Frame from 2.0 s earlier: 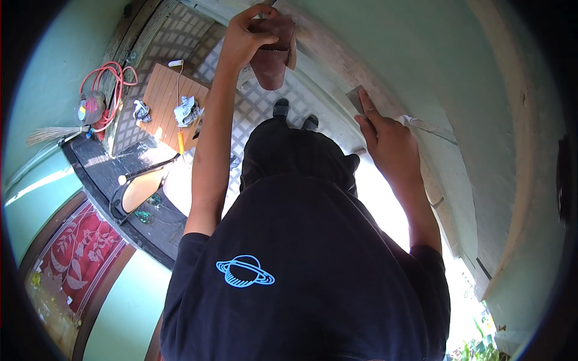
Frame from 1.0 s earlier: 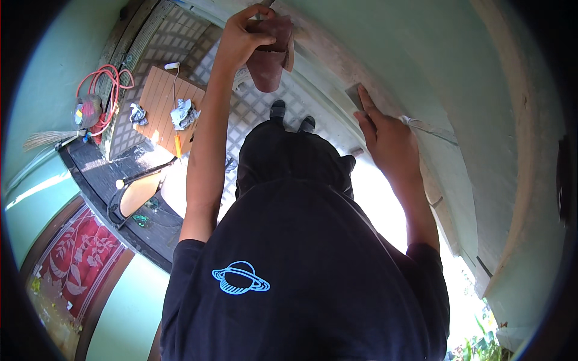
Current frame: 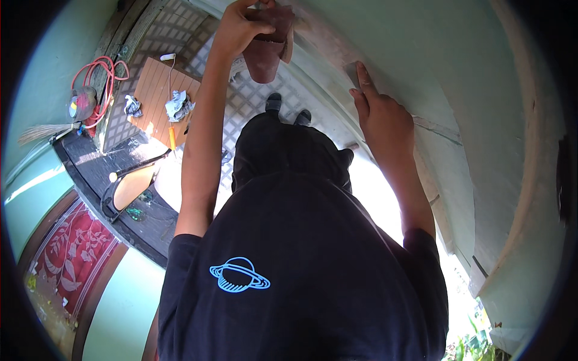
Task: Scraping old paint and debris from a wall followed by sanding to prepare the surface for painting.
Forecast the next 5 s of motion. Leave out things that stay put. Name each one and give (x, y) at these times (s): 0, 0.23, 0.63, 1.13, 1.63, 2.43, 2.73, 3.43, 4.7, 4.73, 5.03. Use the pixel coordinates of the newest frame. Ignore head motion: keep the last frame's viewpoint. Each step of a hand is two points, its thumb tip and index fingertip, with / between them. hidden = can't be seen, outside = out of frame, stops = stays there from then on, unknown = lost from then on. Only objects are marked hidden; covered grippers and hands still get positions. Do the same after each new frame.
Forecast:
metal scraper with black and yellow handle: (361, 88) (372, 108) (373, 105) (390, 122) (385, 132) (380, 122) (379, 121) (376, 117) stops
right hand: (354, 100)/(361, 73) (362, 111)/(368, 84) (367, 111)/(372, 85) (380, 140)/(387, 103) (387, 162)/(393, 124) (375, 142)/(389, 146) (375, 139)/(391, 148) (374, 136)/(388, 149) (369, 141)/(381, 161) (369, 138)/(381, 159) (367, 136)/(379, 156)

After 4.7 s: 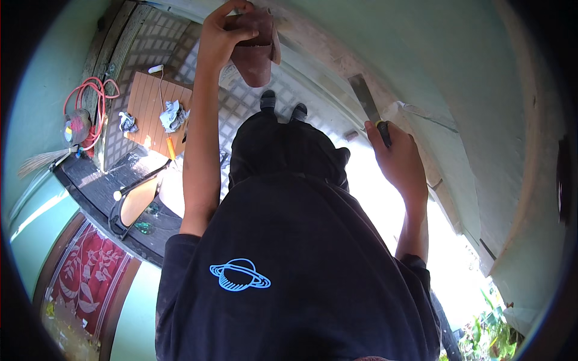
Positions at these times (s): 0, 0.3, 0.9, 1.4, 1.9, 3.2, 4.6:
metal scraper with black and yellow handle: (371, 110) (369, 110) (367, 117) (362, 110) (363, 120) (367, 118) (357, 122)
right hand: (366, 130)/(380, 149) (364, 128)/(378, 146) (361, 132)/(374, 147) (356, 130)/(371, 143) (357, 134)/(369, 148) (359, 129)/(368, 147) (348, 133)/(354, 151)

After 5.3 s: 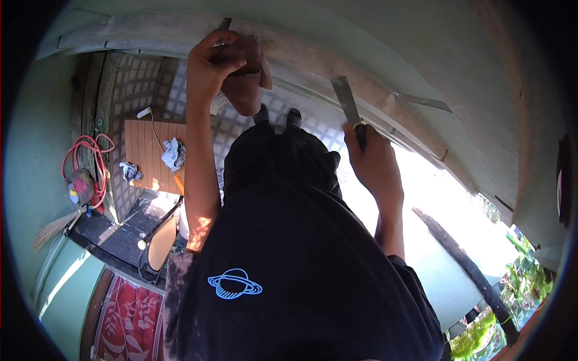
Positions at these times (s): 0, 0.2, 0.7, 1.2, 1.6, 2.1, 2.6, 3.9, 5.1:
metal scraper with black and yellow handle: (350, 112) (353, 105) (354, 111) (350, 100) (350, 102) (349, 113) (348, 101) (353, 104) (360, 97)
right hand: (347, 127)/(358, 140) (348, 123)/(356, 138) (346, 125)/(354, 143) (343, 115)/(350, 133) (342, 118)/(347, 135) (342, 125)/(348, 141) (341, 118)/(347, 133) (347, 121)/(352, 133) (363, 113)/(380, 118)

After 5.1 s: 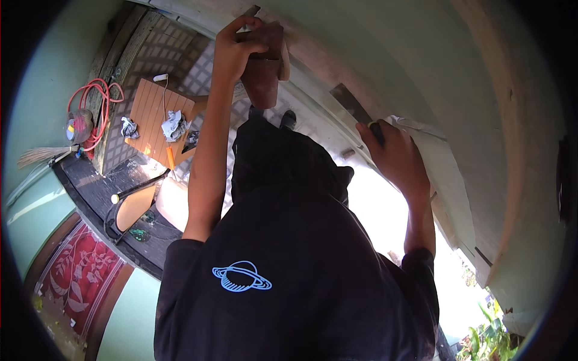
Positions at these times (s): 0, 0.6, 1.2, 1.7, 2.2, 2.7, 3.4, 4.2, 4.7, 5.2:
metal scraper with black and yellow handle: (359, 114) (355, 108) (362, 115) (362, 115) (350, 98) (362, 117) (361, 110) (366, 114) stops
right hand: (358, 128)/(375, 140) (357, 125)/(375, 138) (360, 128)/(379, 139) (359, 130)/(377, 142) (349, 117)/(369, 126) (360, 131)/(379, 142) (358, 126)/(377, 138) (366, 129)/(384, 139) (366, 134)/(385, 146) (364, 133)/(381, 142)

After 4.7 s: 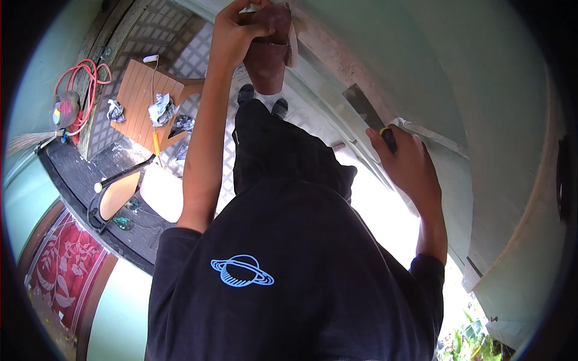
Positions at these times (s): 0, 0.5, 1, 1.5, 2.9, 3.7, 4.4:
metal scraper with black and yellow handle: (372, 117) (372, 116) (365, 100) (368, 108) (360, 106) (362, 109) (355, 98)
right hand: (370, 134)/(387, 147) (367, 132)/(383, 142) (360, 118)/(377, 131) (367, 126)/(383, 142) (356, 120)/(371, 143) (359, 124)/(374, 145) (352, 117)/(368, 137)

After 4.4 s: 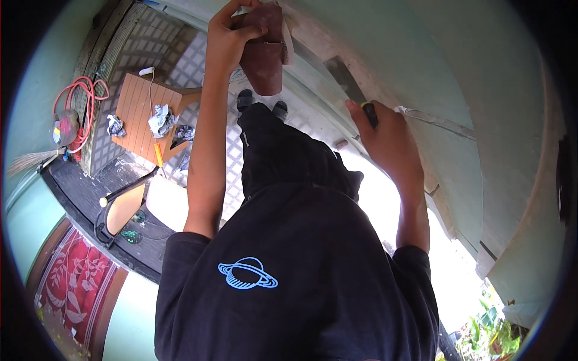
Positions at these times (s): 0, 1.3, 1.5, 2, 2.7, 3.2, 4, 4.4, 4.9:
metal scraper with black and yellow handle: (354, 91) (361, 103) (357, 90) (362, 102) (360, 106) (359, 103) (362, 101) (363, 107) (369, 98)
right hand: (352, 110)/(370, 129) (356, 113)/(372, 138) (354, 108)/(371, 133) (355, 115)/(370, 137) (355, 117)/(368, 143) (356, 118)/(371, 143) (358, 115)/(374, 143) (360, 121)/(377, 148) (368, 116)/(380, 94)

